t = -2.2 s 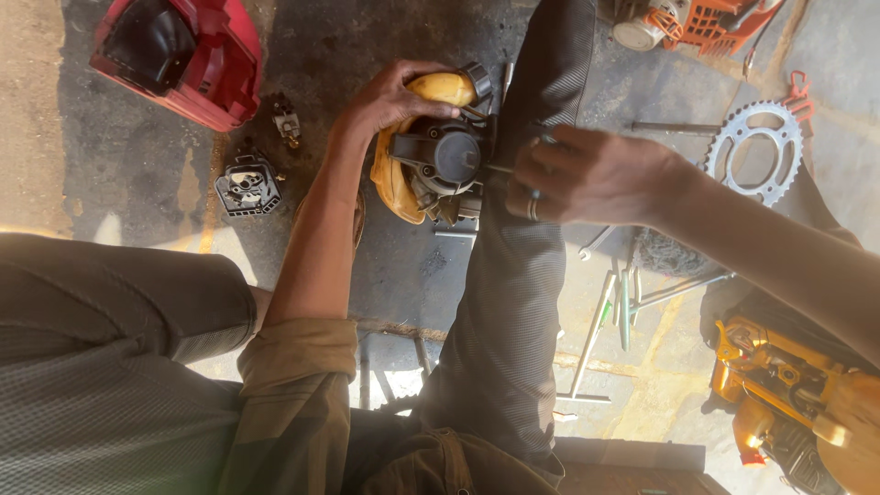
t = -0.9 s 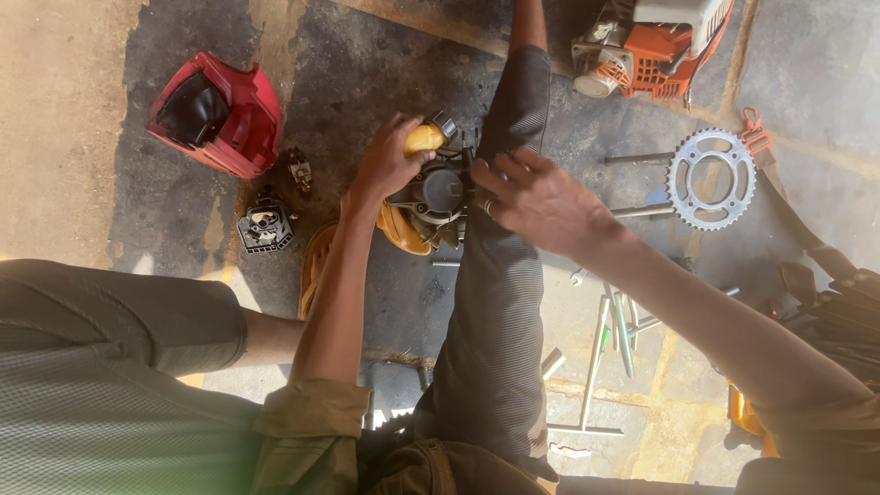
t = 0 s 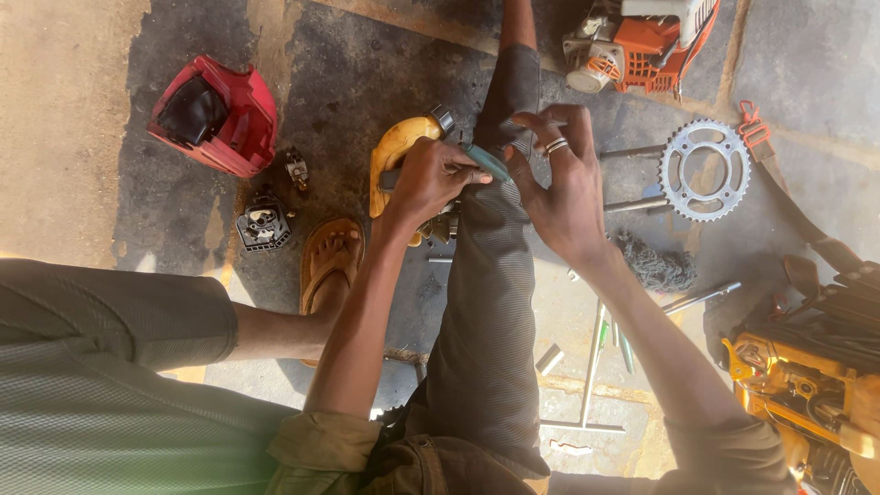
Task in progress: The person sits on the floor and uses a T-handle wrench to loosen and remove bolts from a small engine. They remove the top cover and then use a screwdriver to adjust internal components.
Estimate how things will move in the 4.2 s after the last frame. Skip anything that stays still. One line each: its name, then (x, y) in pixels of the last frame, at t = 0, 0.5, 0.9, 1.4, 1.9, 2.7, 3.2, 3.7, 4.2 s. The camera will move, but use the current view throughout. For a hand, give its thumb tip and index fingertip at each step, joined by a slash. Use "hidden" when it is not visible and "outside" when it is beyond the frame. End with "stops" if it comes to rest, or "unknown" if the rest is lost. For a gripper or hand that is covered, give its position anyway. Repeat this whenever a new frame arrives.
teal T-handle wrench: (484, 164) (487, 187) (487, 160) (473, 146) (489, 150) (487, 160) stops
left hand: (487, 176)/(490, 164) (485, 184)/(490, 178) (485, 177)/(484, 162) (478, 160)/(481, 153) (475, 166)/(492, 157) (471, 172)/(489, 160) (485, 176)/(482, 165) (482, 175)/(481, 166) (478, 174)/(485, 163)
right hand: (503, 156)/(509, 115) (501, 174)/(487, 161) (534, 176)/(546, 154) (517, 212)/(527, 191) (515, 212)/(523, 192) stops

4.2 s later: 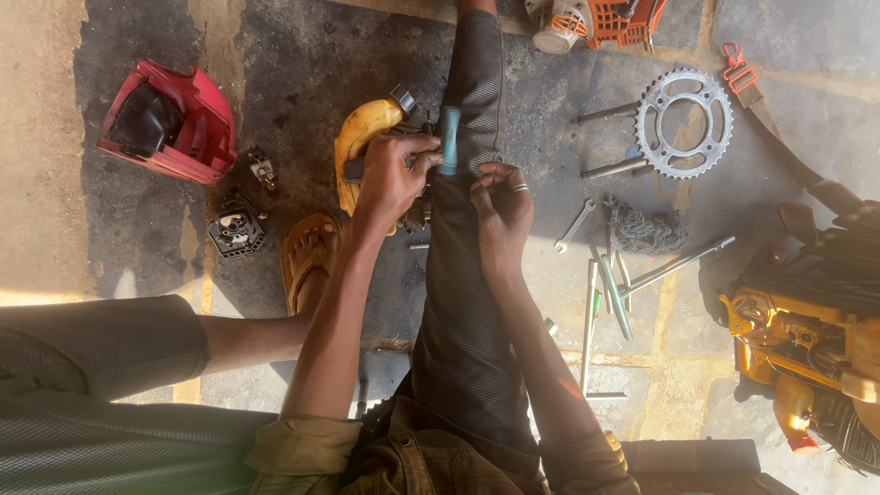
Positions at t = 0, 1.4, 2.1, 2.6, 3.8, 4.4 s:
teal T-handle wrench: (448, 142) (452, 142) (450, 144) (439, 144) (399, 164) (425, 116)
small engine with yellow fuel tank: (384, 158) (384, 158) (384, 158) (384, 158) (374, 170) (360, 171)
left hand: (440, 154)/(445, 141) (444, 156)/(446, 142) (450, 157)/(440, 151) (433, 158)/(434, 149) (402, 197)/(382, 139) (406, 158)/(410, 140)
right hand: (476, 190)/(482, 167) (475, 190)/(481, 169) (467, 187)/(481, 163) (431, 184)/(484, 120) (401, 167)/(409, 133) (411, 165)/(404, 154)

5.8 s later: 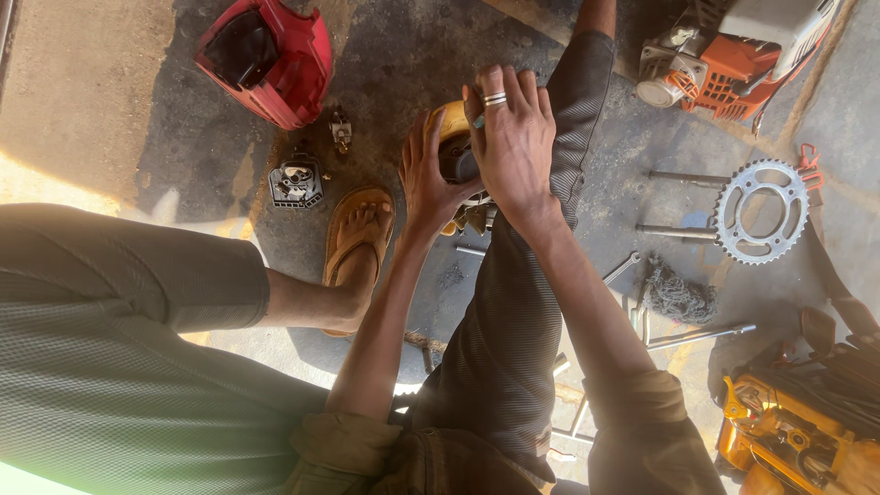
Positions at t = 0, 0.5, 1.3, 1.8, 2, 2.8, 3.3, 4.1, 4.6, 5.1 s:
teal T-handle wrench: (477, 121) (476, 112) (512, 114) (506, 115) (499, 108) (501, 140) (489, 136) (460, 139) (482, 136) (479, 128)
left hand: (499, 182)/(442, 110) (498, 183)/(443, 110) (500, 182)/(443, 107) (499, 182)/(443, 108) (499, 180)/(443, 107) (487, 179)/(441, 107) (484, 169)/(433, 106) (478, 157)/(421, 101) (486, 162)/(426, 99) (481, 155)/(424, 99)
right hand: (468, 92)/(487, 82) (469, 80)/(486, 83) (506, 75)/(520, 95) (495, 82)/(510, 92) (489, 75)/(504, 75) (488, 123)/(502, 101) (471, 127)/(469, 119) (447, 135)/(448, 126) (483, 108)/(501, 115) (481, 117)/(482, 94)

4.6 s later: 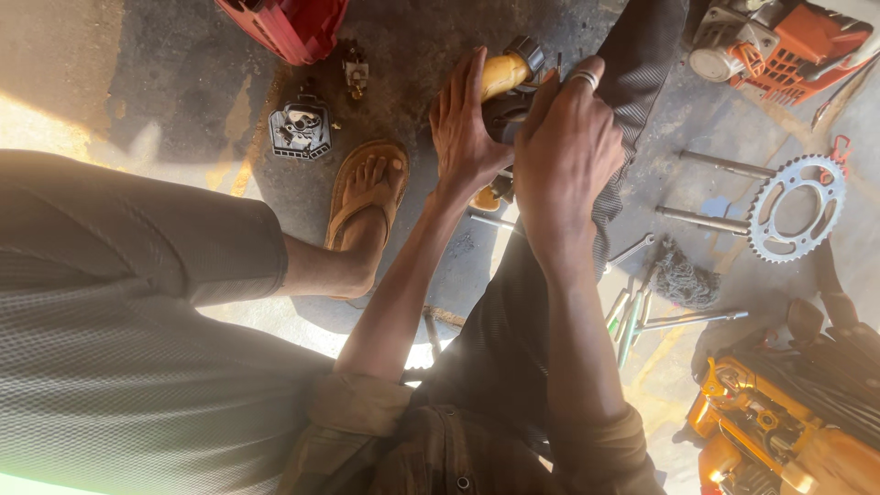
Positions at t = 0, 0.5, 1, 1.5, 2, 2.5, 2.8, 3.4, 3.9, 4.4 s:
teal T-handle wrench: (547, 103) (544, 93) (529, 106) (530, 104) (551, 91) (539, 103) (528, 77) (546, 101) (536, 73) (535, 80)
left hand: (531, 131)/(478, 46) (527, 122)/(475, 46) (531, 122)/(469, 45) (532, 124)/(475, 40) (533, 127)/(477, 35) (509, 102)/(525, 85) (507, 98)/(515, 86) (517, 101)/(522, 85) (524, 102)/(526, 93) (522, 95)/(526, 82)
right hand: (556, 69)/(574, 80) (548, 80)/(557, 51) (520, 92)/(510, 86) (566, 131)/(531, 85) (539, 126)/(553, 61) (559, 90)/(533, 68) (546, 106)/(536, 76) (550, 107)/(535, 106) (561, 95)/(544, 100) (599, 76)/(626, 44)

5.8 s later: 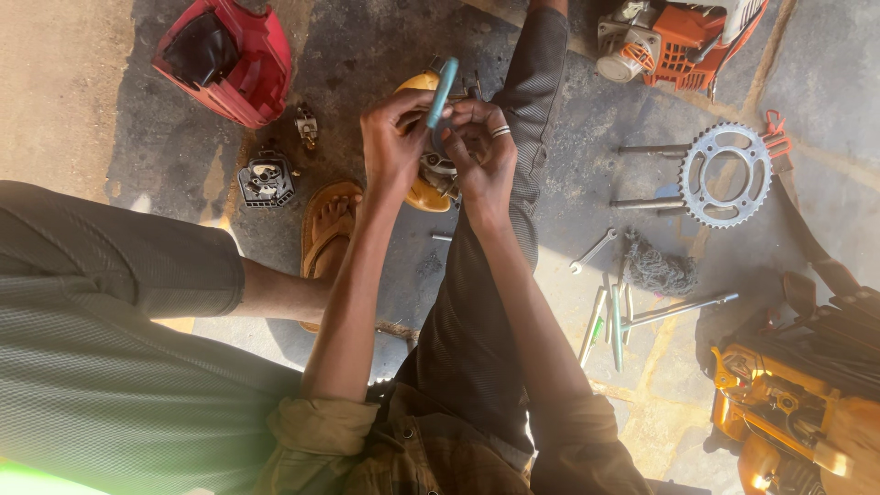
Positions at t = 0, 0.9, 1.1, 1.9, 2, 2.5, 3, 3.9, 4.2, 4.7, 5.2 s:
teal T-handle wrench: (441, 94) (437, 101) (443, 99) (440, 102) (444, 101) (447, 108) (448, 101) (446, 102) (455, 100) (460, 110) (448, 101)
left hand: (435, 115)/(441, 96) (426, 118)/(429, 108) (430, 119)/(434, 101) (435, 113)/(433, 112) (436, 117)/(439, 110) (432, 119)/(429, 115) (423, 115)/(426, 116) (436, 117)/(427, 119) (431, 126)/(444, 114) (440, 121)/(444, 112) (438, 115)/(433, 103)
right hand: (444, 137)/(458, 110) (429, 124)/(443, 112) (435, 111)/(447, 110) (431, 117)/(442, 110) (432, 116)/(442, 111) (432, 122)/(445, 112) (431, 121)/(444, 112) (434, 120)/(446, 109) stops

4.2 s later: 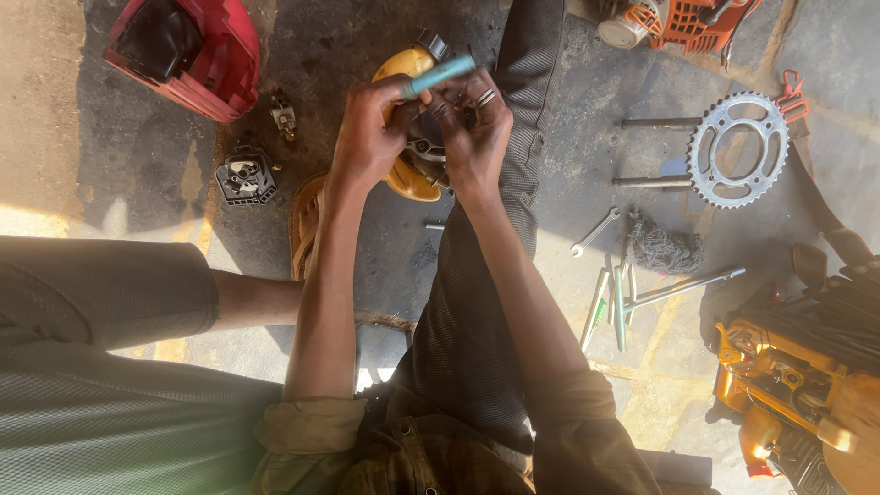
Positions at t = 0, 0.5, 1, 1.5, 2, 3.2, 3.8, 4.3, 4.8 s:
teal T-handle wrench: (439, 77) (445, 87) (431, 78) (467, 71) (483, 103) (459, 128) (463, 130) (458, 141) (458, 136)
left hand: (415, 106)/(428, 92) (424, 100)/(428, 90) (422, 93)/(416, 80) (410, 107)/(420, 94) (409, 104)/(419, 92) (424, 90)/(421, 75) (445, 105)/(405, 48) stops
right hand: (421, 97)/(431, 86) (422, 99)/(434, 85) (421, 96)/(430, 79) (454, 96)/(450, 72) (462, 123)/(512, 64) (448, 109)/(453, 92) (456, 106)/(459, 109) (445, 116)/(455, 131) (432, 118)/(450, 119)

